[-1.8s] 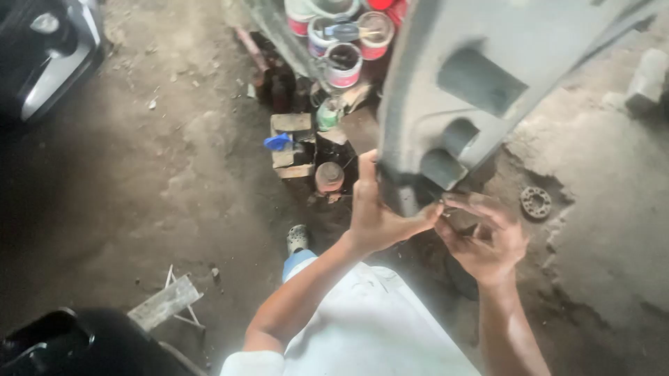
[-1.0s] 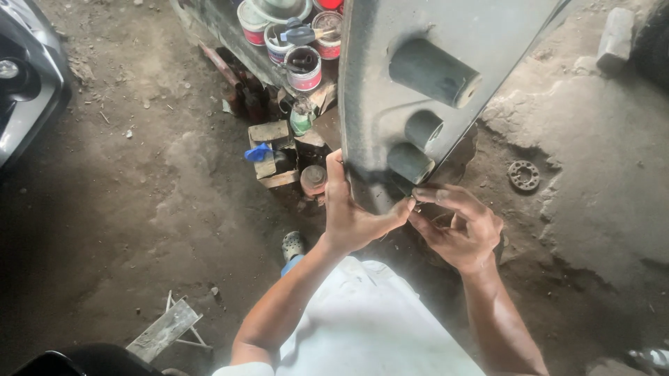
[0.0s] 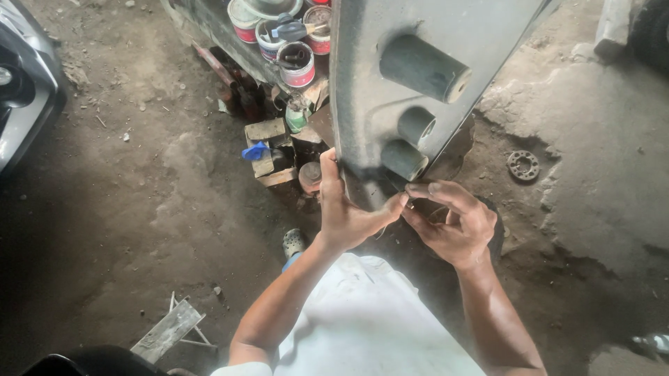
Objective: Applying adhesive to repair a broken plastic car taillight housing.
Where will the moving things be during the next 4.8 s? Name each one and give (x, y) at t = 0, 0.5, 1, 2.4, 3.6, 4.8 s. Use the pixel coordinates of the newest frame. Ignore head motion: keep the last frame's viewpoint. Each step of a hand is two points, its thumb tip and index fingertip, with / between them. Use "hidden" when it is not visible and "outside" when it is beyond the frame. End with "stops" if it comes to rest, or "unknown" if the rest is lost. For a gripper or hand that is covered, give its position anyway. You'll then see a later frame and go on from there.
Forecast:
grey plastic taillight housing: (418, 71) (421, 75) (434, 123) (429, 168) (428, 169) (428, 134)
left hand: (406, 196)/(360, 151) (409, 200)/(366, 150) (436, 173)/(395, 120) (451, 128)/(436, 95) (465, 141)/(443, 103) (453, 141)/(425, 100)
right hand: (403, 204)/(438, 182) (411, 206)/(441, 185) (443, 193)/(461, 159) (515, 169)/(516, 155) (507, 162)/(515, 154) (495, 166)/(504, 150)

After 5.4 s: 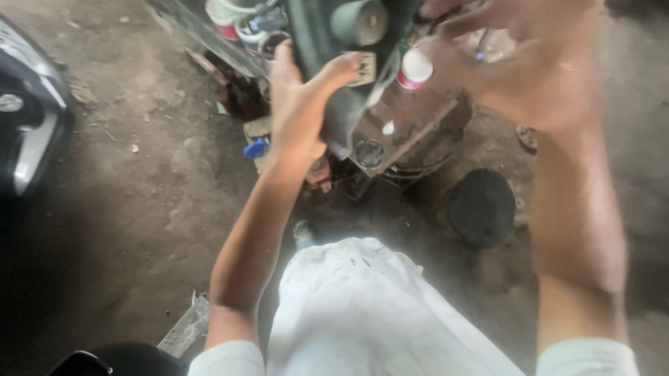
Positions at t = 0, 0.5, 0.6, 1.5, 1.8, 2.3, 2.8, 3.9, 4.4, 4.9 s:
grey plastic taillight housing: (345, 37) (282, 23) (257, 18) (239, 19) outside outside outside (307, 2) stops
small white glue bottle: (388, 127) (388, 127) (388, 127) (438, 48) (405, 35) (403, 2) outside outside outside outside
left hand: (352, 59)/(324, 32) (291, 101)/(269, 70) (277, 102)/(258, 81) (260, 74)/(243, 60) (270, 40)/(268, 34) (311, 21)/(317, 20) (318, 17)/(324, 21) (327, 19)/(331, 26) (326, 16)/(329, 27) (329, 11)/(334, 21)
right hand: (431, 49)/(438, 33) (421, 137)/(424, 124) (408, 129)/(414, 112) (430, 62)/(442, 45) (418, 44)/(414, 19) (413, 4)/outside outside outside outside outside

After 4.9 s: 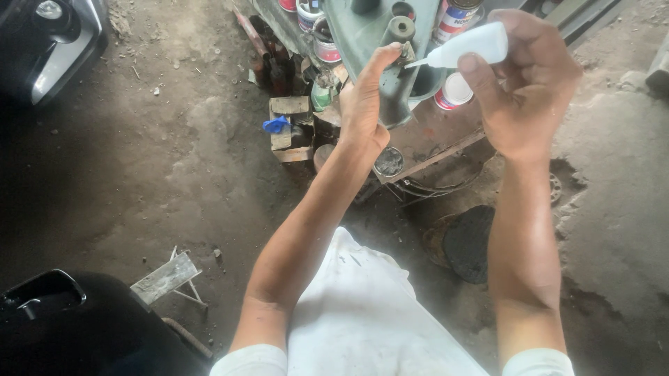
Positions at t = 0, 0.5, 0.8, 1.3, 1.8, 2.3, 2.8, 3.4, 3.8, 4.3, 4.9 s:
grey plastic taillight housing: (378, 29) (376, 31) (371, 40) (390, 45) (417, 46) (426, 44) (421, 44) (419, 44) (420, 44) (422, 34) (418, 23)
small white glue bottle: (468, 48) (479, 52) (489, 61) (458, 108) (446, 130) (436, 127) (420, 129) (427, 137) (448, 132) (441, 147) (443, 124)
left hand: (394, 49)/(392, 54) (389, 53)/(388, 58) (381, 66)/(380, 65) (367, 102)/(352, 96) (356, 118)/(359, 88) (344, 120)/(359, 80) (349, 124)/(356, 79) (352, 125)/(354, 79) (355, 127)/(353, 77) (386, 138)/(359, 82) (405, 136)/(353, 83)
right hand: (470, 50)/(494, 22) (486, 52)/(503, 27) (498, 65)/(510, 45) (472, 111)/(469, 94) (456, 135)/(469, 114) (436, 137)/(471, 102) (412, 136)/(447, 104) (429, 149)/(459, 116) (454, 143)/(482, 116) (443, 154)/(480, 126) (447, 130)/(476, 98)

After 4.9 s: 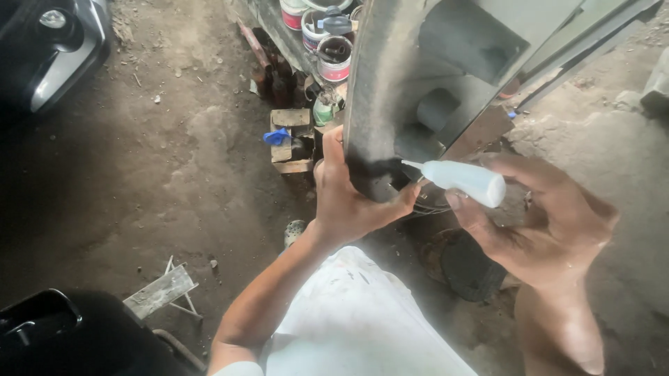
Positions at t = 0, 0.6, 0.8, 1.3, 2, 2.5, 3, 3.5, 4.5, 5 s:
grey plastic taillight housing: (439, 68) (439, 66) (440, 66) (427, 60) (395, 66) (413, 68) (418, 63) (420, 61) (297, 106) (311, 101)
small white glue bottle: (463, 181) (458, 185) (462, 190) (497, 189) (485, 195) (452, 185) (446, 183) (493, 192) (429, 172) (429, 168)
left hand: (419, 185)/(364, 128) (424, 187)/(360, 130) (423, 186)/(359, 129) (416, 183)/(354, 128) (402, 172)/(349, 123) (417, 169)/(354, 123) (416, 172)/(352, 127) (420, 170)/(357, 122) (309, 186)/(277, 157) (323, 179)/(293, 148)
right hand: (468, 188)/(502, 157) (458, 194)/(491, 166) (466, 200)/(496, 176) (498, 203)/(523, 184) (481, 211)/(505, 180) (449, 195)/(471, 165) (441, 195)/(457, 167) (491, 203)/(512, 182) (421, 171)/(430, 166) (437, 184)/(448, 177)

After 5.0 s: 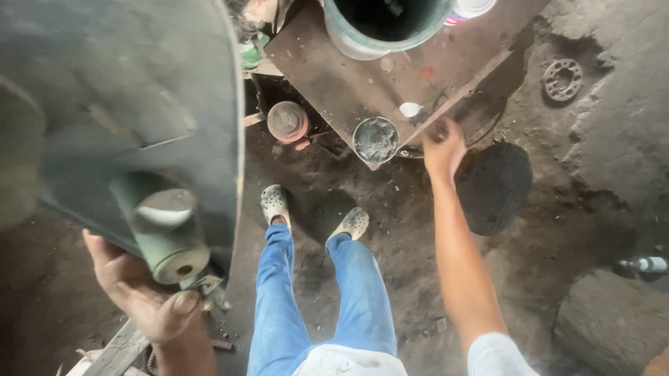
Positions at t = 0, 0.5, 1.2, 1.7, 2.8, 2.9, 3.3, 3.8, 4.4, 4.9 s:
grey plastic taillight housing: (131, 125) (146, 119) (203, 89) (224, 32) (154, 48) (150, 53) (150, 39) (167, 47) (210, 45) (345, 70)
left hand: (187, 292)/(139, 215) (201, 285)/(137, 214) (241, 239)/(180, 190) (269, 260)/(181, 197) (267, 337)/(160, 253) (264, 339)/(157, 253) (269, 316)/(149, 262) (277, 323)/(163, 261) (231, 337)/(187, 199) outside/(211, 209)
right hand: (423, 130)/(436, 119) (374, 139)/(377, 128) (382, 135)/(383, 129) (391, 231)/(384, 211) (248, 344)/(224, 307) (247, 345)/(224, 314) (235, 355)/(217, 318) (233, 368)/(220, 330) outside outside

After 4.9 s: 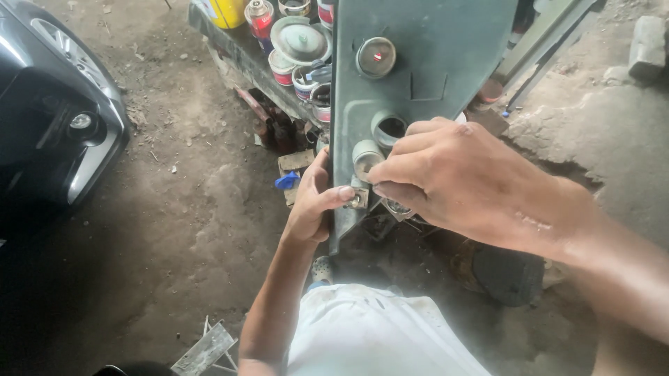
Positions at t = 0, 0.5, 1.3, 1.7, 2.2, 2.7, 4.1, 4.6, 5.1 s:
grey plastic taillight housing: (408, 78) (392, 83) (385, 109) (388, 108) (394, 114) (420, 100) (435, 97) stops
left hand: (350, 190)/(354, 144) (367, 173)/(349, 143) (378, 158)/(373, 141) (380, 157)/(374, 142) (378, 162)/(372, 156) (371, 188)/(364, 155) (365, 188)/(373, 151) (364, 189)/(370, 151) (373, 202)/(367, 157)
right hand: (377, 199)/(377, 186) (409, 184)/(403, 173) (381, 179)/(375, 168) (381, 179)/(378, 172) (381, 184)/(378, 175) (409, 192)/(399, 175) (385, 201)/(379, 190) (387, 206)/(371, 193) (396, 208)/(388, 193)

